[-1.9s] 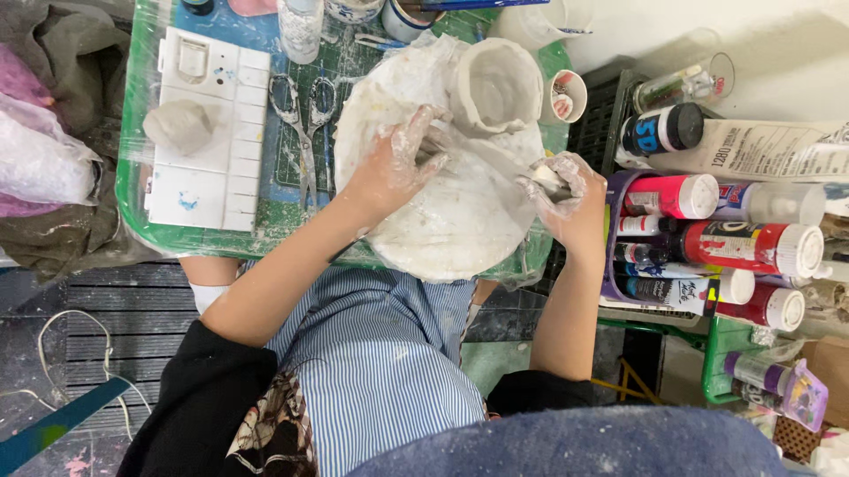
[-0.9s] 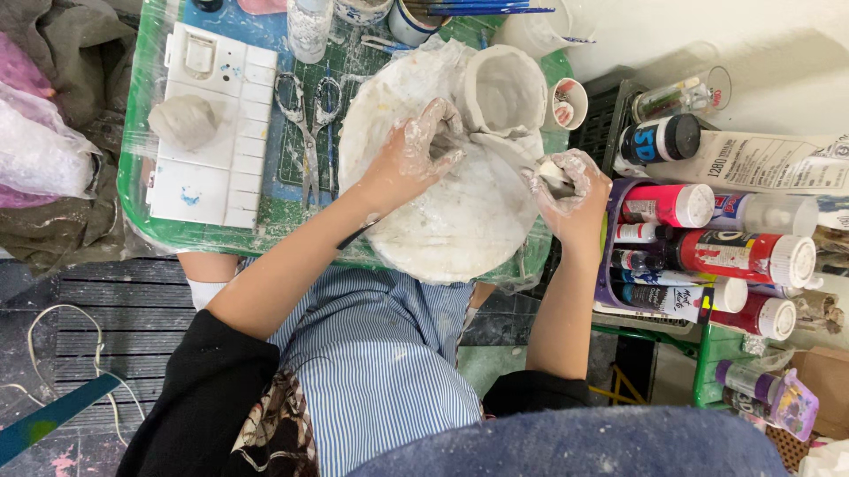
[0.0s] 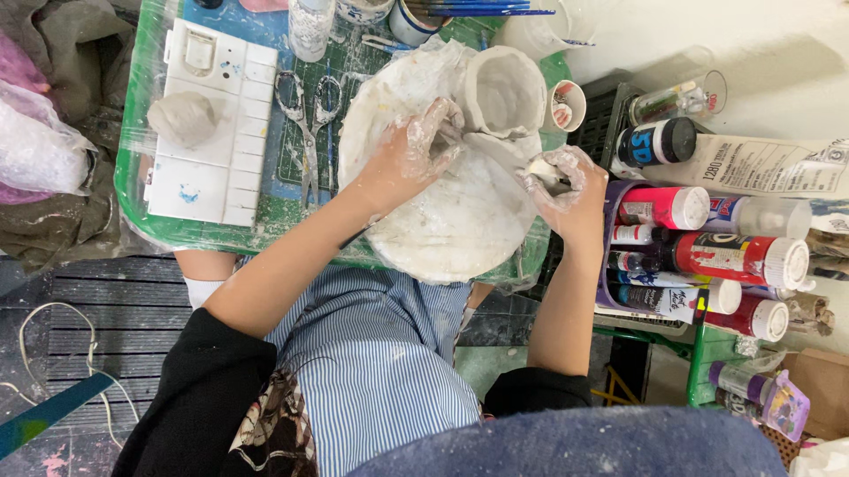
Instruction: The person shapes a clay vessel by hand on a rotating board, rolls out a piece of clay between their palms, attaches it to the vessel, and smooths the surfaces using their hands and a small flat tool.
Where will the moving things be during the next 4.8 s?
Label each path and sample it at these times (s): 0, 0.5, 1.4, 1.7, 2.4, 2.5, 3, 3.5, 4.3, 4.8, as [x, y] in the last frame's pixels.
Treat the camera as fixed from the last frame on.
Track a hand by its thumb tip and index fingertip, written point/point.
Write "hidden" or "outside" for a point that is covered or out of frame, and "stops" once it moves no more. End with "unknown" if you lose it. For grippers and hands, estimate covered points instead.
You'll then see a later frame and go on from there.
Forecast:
left hand: [454, 154]/[454, 121] [461, 148]/[455, 103] [461, 144]/[460, 81] [463, 143]/[464, 74] [473, 142]/[481, 110] [472, 142]/[481, 112] [461, 145]/[482, 99] [460, 141]/[487, 100] [459, 146]/[455, 135] [464, 147]/[458, 135]

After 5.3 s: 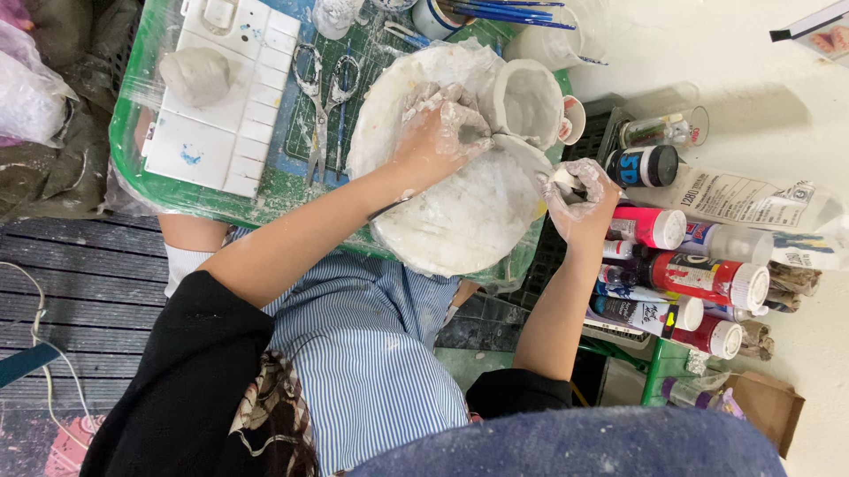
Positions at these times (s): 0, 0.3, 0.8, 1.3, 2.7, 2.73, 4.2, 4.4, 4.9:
flat clay slab: [519, 154] [517, 154] [469, 245] [465, 224] [441, 210] [441, 211] [457, 233] [455, 245] [462, 236]
small wooden sculpting tool: [562, 180] [559, 181] [499, 247] [486, 202] [453, 205] [453, 205] [489, 246] [481, 254] [496, 256]
left hand: [488, 146]/[483, 136] [486, 150]/[480, 141] [436, 213]/[434, 185] [415, 216]/[417, 183] [418, 208]/[420, 181] [418, 207]/[420, 181] [442, 202]/[451, 171] [446, 241]/[456, 202] [433, 242]/[464, 198]
right hand: [543, 179]/[562, 172] [540, 181]/[562, 174] [483, 256]/[492, 241] [498, 215]/[501, 190] [460, 236]/[457, 208] [461, 236]/[456, 208] [469, 257]/[489, 229] [451, 279]/[481, 248] [458, 265]/[476, 235]

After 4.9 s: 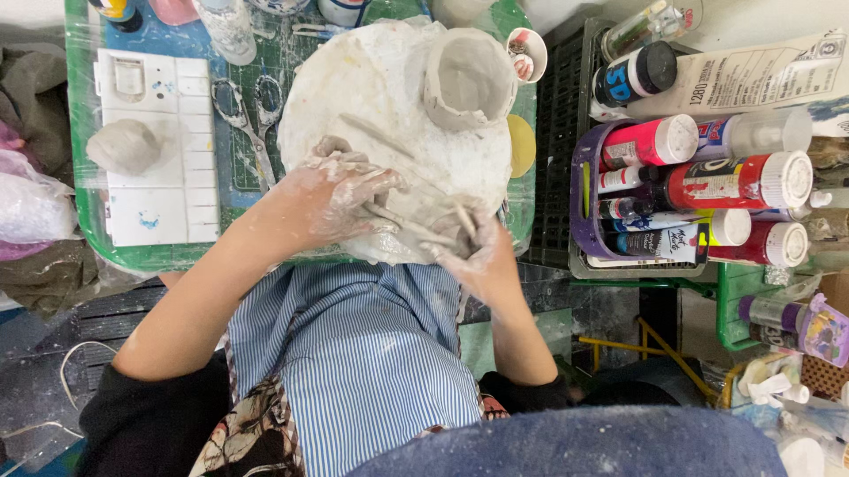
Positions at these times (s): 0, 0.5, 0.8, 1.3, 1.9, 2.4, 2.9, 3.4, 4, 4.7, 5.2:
flat clay slab: [418, 216] [386, 162] [362, 153] [345, 156] [366, 184] [398, 194] [413, 174] [393, 178] [376, 193] [367, 190] [362, 188]
small wooden sculpting tool: [467, 223] [431, 116] [425, 180] [443, 186] [455, 184] [468, 148] [448, 135] [452, 190] [474, 167] [362, 153] [349, 147]
left hand: [382, 233]/[398, 177] [393, 211]/[403, 188] [367, 196]/[373, 164] [352, 196]/[327, 136] [330, 196]/[317, 150] [368, 226]/[362, 188] [408, 204]/[414, 171] [380, 199]/[338, 144] [344, 197]/[325, 158] [349, 211]/[339, 168] [351, 211]/[340, 168]
right hand: [428, 245]/[442, 207] [408, 159]/[421, 97] [409, 195]/[403, 163] [416, 208]/[414, 178] [428, 209]/[434, 184] [449, 186]/[454, 157] [438, 158]/[436, 112] [425, 217]/[435, 175] [474, 186]/[483, 161] [394, 168]/[389, 155] [383, 161]/[372, 143]

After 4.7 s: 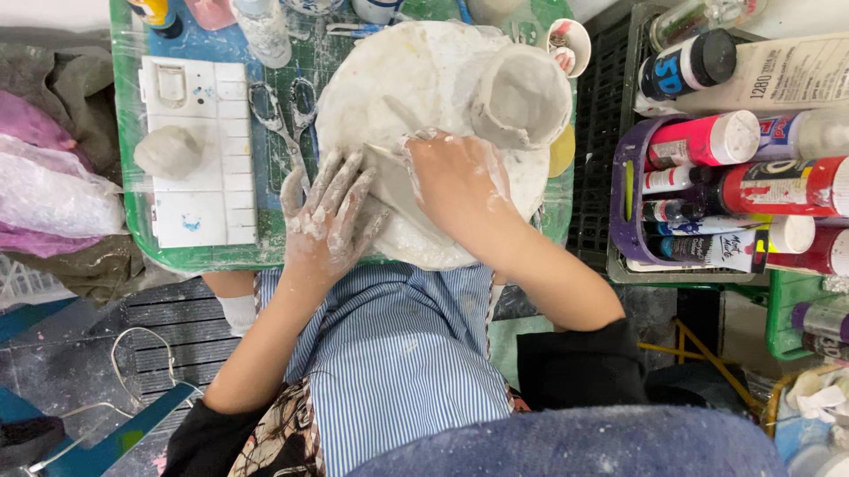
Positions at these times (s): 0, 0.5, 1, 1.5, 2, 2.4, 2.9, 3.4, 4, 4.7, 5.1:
flat clay slab: [395, 192] [390, 189] [382, 191] [389, 194] [380, 188] [393, 195] [402, 199] [404, 201] [419, 207] stops
small wooden sculpting tool: [391, 155] [377, 150] [376, 152] [387, 163] [385, 165] [405, 175] [439, 194] [496, 221] [462, 202] [481, 221] [485, 220]
left hand: [378, 212]/[368, 170] [380, 213]/[370, 169] [383, 215]/[368, 171] [384, 219]/[369, 176] [389, 222]/[392, 182] [393, 218]/[395, 181] [391, 220]/[395, 183] [391, 221]/[391, 186] [435, 257]/[444, 222] [438, 254]/[444, 216] [440, 271]/[450, 229]
right hand: [423, 170]/[418, 157] [411, 164]/[401, 146] [407, 174]/[399, 165] [425, 184]/[419, 179] [414, 176]/[409, 170] [441, 197]/[432, 185] [475, 222]/[463, 209] [531, 234]/[531, 230] [497, 222]/[491, 209] [509, 249]/[499, 236] [514, 256]/[518, 234]

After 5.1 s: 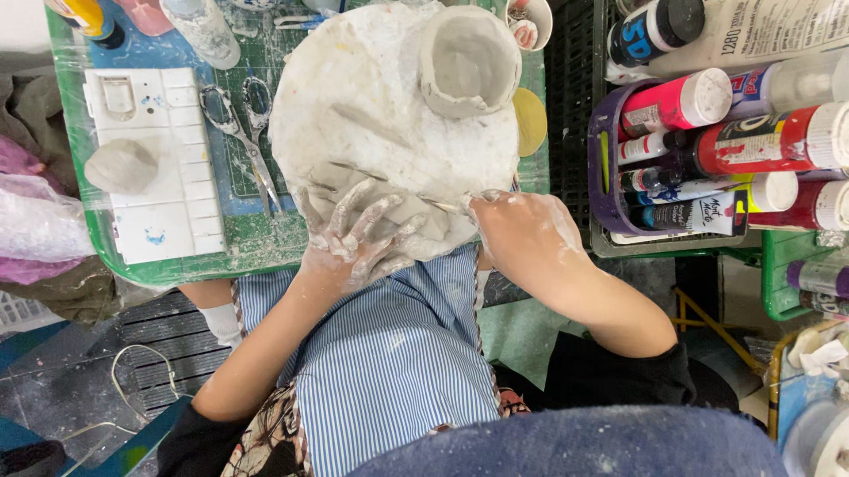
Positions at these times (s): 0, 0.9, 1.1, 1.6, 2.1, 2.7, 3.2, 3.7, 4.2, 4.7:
flat clay slab: [385, 200] [384, 201] [386, 201] [386, 200] [390, 202] [343, 173] [334, 159] [335, 169] [340, 176] [344, 178]
small wooden sculpting tool: [451, 208] [431, 199] [428, 192] [430, 196] [461, 169] [438, 184] [382, 184] [372, 182] [384, 198] [428, 239]
left hand: [414, 264]/[419, 220] [419, 263]/[422, 217] [419, 262]/[422, 217] [420, 270]/[419, 213] [441, 270]/[430, 202] [345, 176]/[331, 134] [350, 211]/[341, 174] [368, 247]/[357, 183] [375, 235]/[365, 187] [371, 236]/[361, 192]
right hand: [484, 243]/[486, 219] [478, 211]/[459, 192] [474, 213]/[456, 191] [479, 216]/[461, 196] [471, 182]/[474, 174] [455, 203]/[453, 173] [419, 220]/[412, 185] [402, 206]/[393, 188] [420, 239]/[412, 218] [469, 280]/[461, 256]

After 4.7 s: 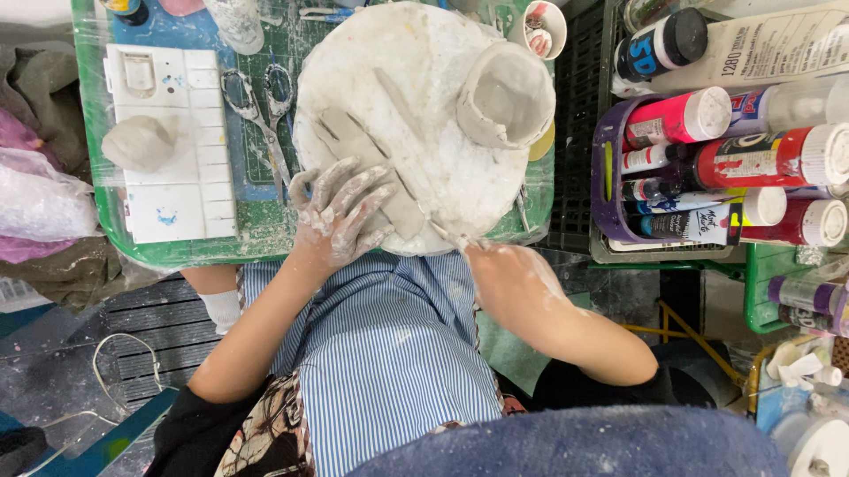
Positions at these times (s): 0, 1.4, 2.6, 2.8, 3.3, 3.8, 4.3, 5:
small wooden sculpting tool: [448, 236] [426, 164] [407, 170] [400, 161] [367, 109] [407, 134] [453, 180] [400, 160]
left hand: [395, 230]/[389, 187] [342, 135]/[328, 100] [380, 210]/[338, 133] [380, 209]/[338, 133] [380, 209]/[332, 131] [372, 204]/[325, 131] [368, 199]/[321, 131] [370, 199]/[335, 133]
right hand: [487, 277]/[479, 253] [449, 218]/[448, 173] [429, 214]/[431, 185] [419, 200]/[425, 175] [403, 150]/[397, 127] [428, 180]/[434, 158] [455, 204]/[462, 178] [413, 193]/[418, 165]

